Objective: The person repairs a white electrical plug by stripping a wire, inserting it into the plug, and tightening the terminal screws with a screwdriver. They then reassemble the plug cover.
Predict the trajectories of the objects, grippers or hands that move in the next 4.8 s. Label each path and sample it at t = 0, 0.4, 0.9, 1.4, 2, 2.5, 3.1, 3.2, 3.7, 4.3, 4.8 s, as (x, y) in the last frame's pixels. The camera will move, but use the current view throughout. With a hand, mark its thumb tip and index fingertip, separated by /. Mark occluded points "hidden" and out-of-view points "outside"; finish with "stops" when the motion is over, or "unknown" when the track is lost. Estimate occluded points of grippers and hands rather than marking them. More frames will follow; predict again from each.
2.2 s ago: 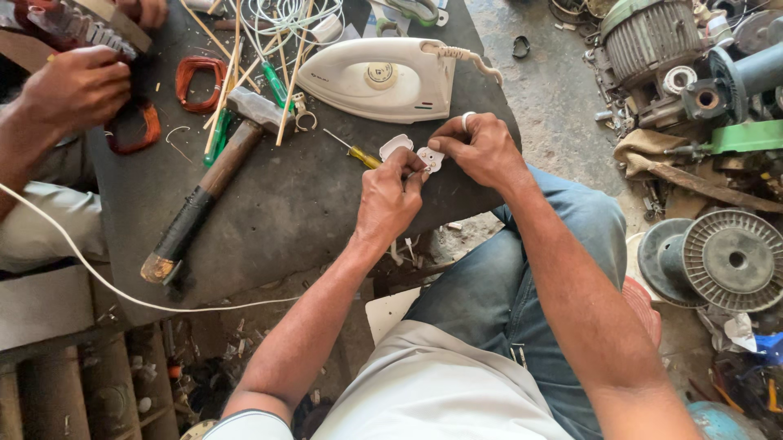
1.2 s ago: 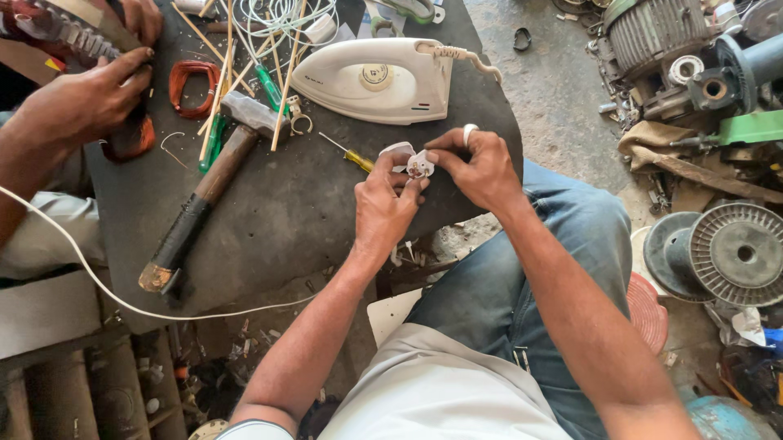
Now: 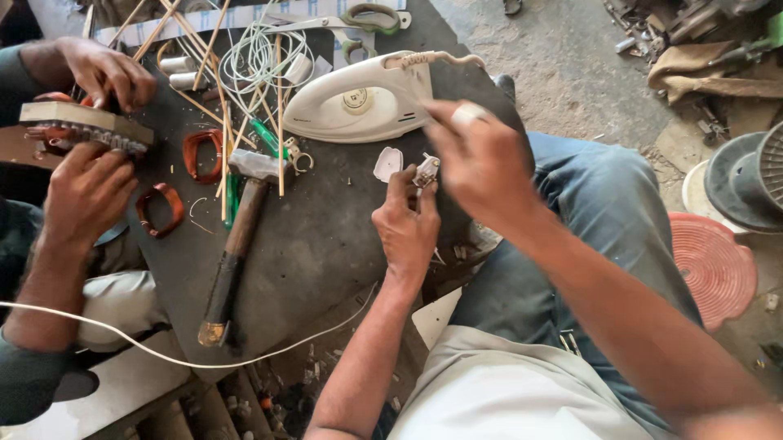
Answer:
yellow-handled screwdriver: (411, 189) (455, 189) (449, 188) (447, 188) (449, 192) (454, 197) (452, 194) (448, 190) (447, 190) (441, 189) (439, 189)
right hand: (433, 137)/(426, 117) (466, 212)/(462, 189) (464, 210)/(456, 188) (465, 210)/(452, 189) (458, 212)/(459, 196) (453, 211)/(461, 196) (458, 207)/(462, 193) (454, 203)/(462, 199) (455, 208)/(459, 193) (454, 211)/(454, 192) (448, 197)/(445, 189)

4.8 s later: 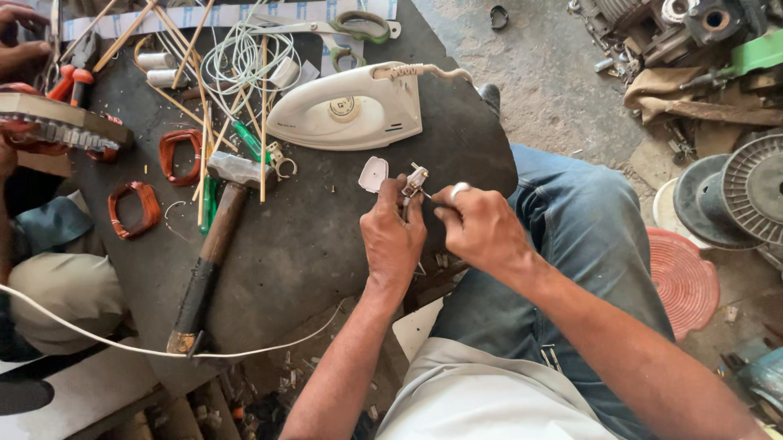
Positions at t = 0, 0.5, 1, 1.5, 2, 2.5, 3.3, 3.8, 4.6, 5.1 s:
white electrical plug body: (416, 181) (414, 182) (444, 206) (474, 239) (480, 243) (491, 256) (508, 281) (516, 280) (521, 294) (522, 303)
yellow-handled screwdriver: (431, 198) (430, 200) (500, 214) (526, 282) (527, 290) (540, 265) (575, 291) (576, 296) (583, 309) (556, 271)
iron's braided power cord: (420, 266) (415, 269) (415, 277) (456, 268) (438, 261) (439, 292) (469, 285) (482, 299) (483, 307) (482, 305)
left hand: (415, 194)/(405, 184) (412, 195)/(403, 184) (440, 223)/(431, 215) (455, 245)/(448, 240) (464, 252)/(458, 245) (464, 274)/(467, 260) (488, 284)/(493, 274) (506, 292)/(505, 280) stops
right hand: (440, 207)/(437, 198) (441, 209)/(428, 195) (472, 214)/(466, 187) (498, 233)/(493, 236) (507, 240)/(505, 245) (496, 264)/(501, 252) (521, 278)/(523, 257) (531, 288)/(522, 280) (529, 288)/(535, 270) (523, 289)/(526, 287)

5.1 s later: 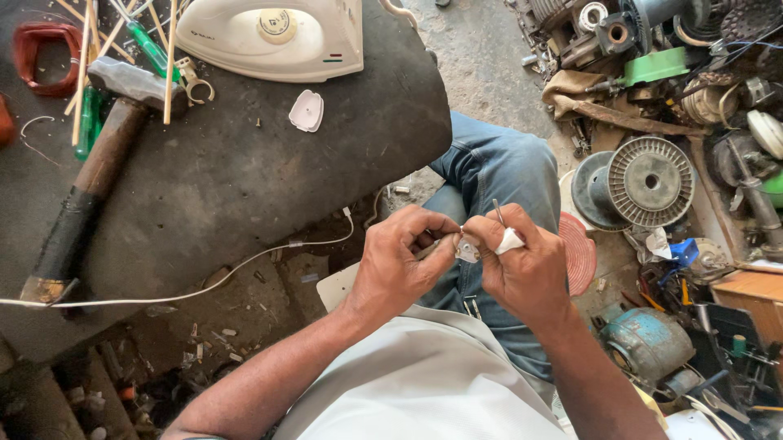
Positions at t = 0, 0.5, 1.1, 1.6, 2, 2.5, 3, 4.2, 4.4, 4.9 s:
white electrical plug body: (466, 247) (469, 245) (464, 225) (489, 213) (504, 232) (496, 237) (488, 235) (481, 238) (478, 238) (447, 217)
yellow-handled screwdriver: (499, 215) (498, 187) (516, 215) (520, 247) (531, 252) (529, 261) (520, 250) (515, 252) (513, 250) (481, 214)
iron's braided power cord: (428, 249) (429, 243) (427, 244) (449, 246) (468, 244) (453, 249) (443, 251) (447, 258) (444, 254) (415, 238)
left hand: (453, 240)/(451, 229) (456, 237)/(452, 225) (458, 230)/(453, 225) (469, 237)/(472, 218) (477, 247)/(477, 231) (479, 238)/(477, 231) (472, 237)/(467, 231) (470, 245)/(472, 234) (464, 244)/(465, 233) (433, 232)/(434, 216)
right hand: (467, 234)/(472, 230) (473, 228)/(476, 227) (470, 219)/(475, 211) (483, 219)/(492, 222) (495, 251)/(508, 210) (488, 246)/(505, 220) (483, 242)/(493, 236) (476, 245)/(484, 237) (476, 243)/(482, 236) (451, 224)/(452, 214)

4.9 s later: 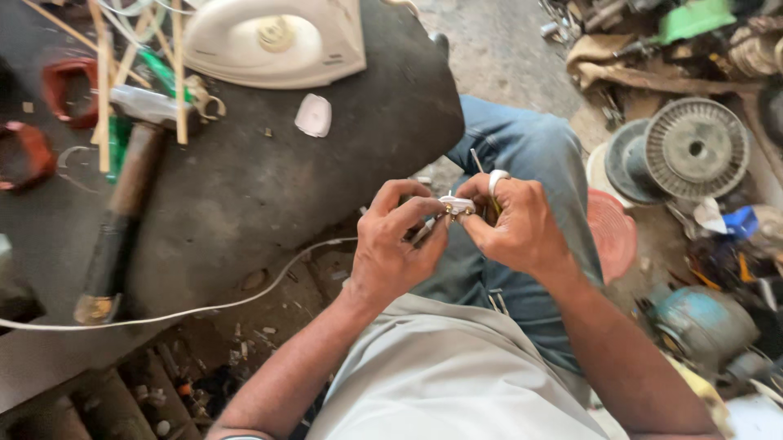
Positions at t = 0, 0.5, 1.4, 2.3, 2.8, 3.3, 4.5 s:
white electrical plug body: (456, 205) (371, 156) stops
yellow-handled screwdriver: (493, 199) (376, 139) (387, 167) (403, 180) (406, 182) (391, 173) (407, 187)
iron's braided power cord: (423, 230) (361, 183) (378, 212) stops
left hand: (442, 222)/(441, 206) (371, 165)/(362, 159) (378, 162)/(367, 157) (380, 161)/(366, 165) stops
right hand: (462, 211)/(463, 202) (387, 157)/(382, 127) (415, 198)/(395, 168) (401, 192)/(405, 169) (396, 189)/(405, 171) stops

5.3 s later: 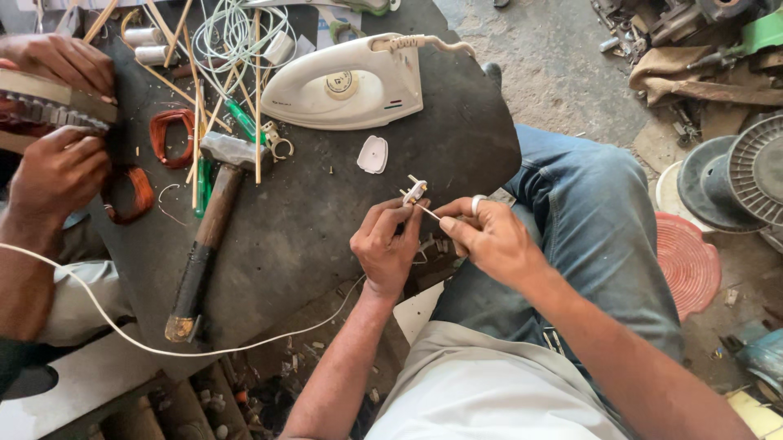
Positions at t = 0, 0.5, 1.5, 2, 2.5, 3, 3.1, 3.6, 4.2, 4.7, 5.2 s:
white electrical plug body: (415, 192) (413, 190) (417, 191) (417, 191) (417, 190) (399, 191) (395, 194) (483, 240) (501, 232) (514, 239) (522, 247)
yellow-handled screwdriver: (436, 216) (433, 206) (435, 208) (432, 205) (428, 205) (423, 131) (408, 129) (430, 125) stops
iron's braided power cord: (422, 252) (422, 245) (426, 246) (424, 246) (424, 246) (404, 241) (401, 243) (451, 238) (458, 257) (488, 263) (494, 258)
left hand: (420, 202)/(408, 206) (418, 200)/(401, 189) (420, 202)/(406, 189) (419, 202)/(405, 190) (417, 203)/(405, 191) (412, 209)/(394, 185) (408, 212)/(392, 184) (469, 266)/(454, 210) (480, 256)/(476, 240) (494, 266)/(487, 252) (499, 279)/(501, 266)
right hand: (444, 223)/(434, 218) (438, 215)/(433, 200) (440, 214)/(437, 205) (441, 217)/(433, 201) (441, 215)/(434, 218) (428, 140)/(418, 121) (421, 144)/(412, 126) (489, 261)/(476, 223) (502, 250)/(505, 213) (520, 256)/(527, 217) (533, 265)/(539, 228)

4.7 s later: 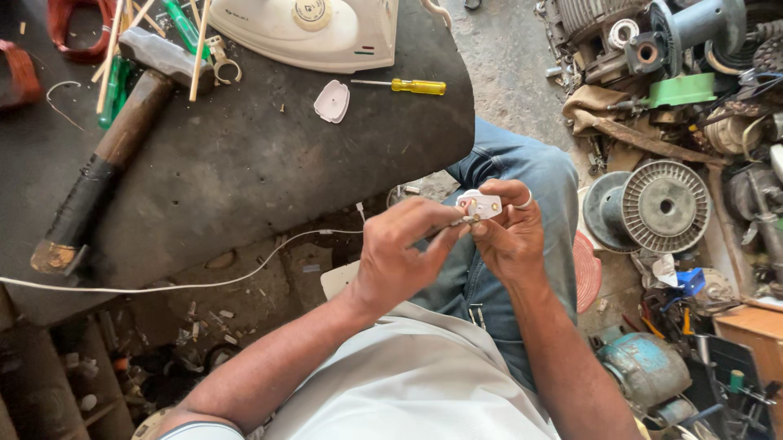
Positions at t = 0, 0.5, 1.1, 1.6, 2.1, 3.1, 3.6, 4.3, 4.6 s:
left hand: (461, 227)/(458, 211) (464, 240)/(471, 225) (466, 216)/(454, 207) (457, 218)/(455, 209) (459, 215)/(454, 214) (463, 216)/(460, 200) (460, 223)/(468, 194) (468, 219)/(465, 198) (470, 223)/(465, 204)
right hand: (478, 227)/(491, 190) (490, 235)/(502, 200) (487, 223)/(498, 187) (487, 225)/(495, 187) (482, 230)/(496, 196) (487, 227)/(494, 188) (485, 225)/(490, 189) (481, 213)/(472, 183) (479, 211)/(469, 193)

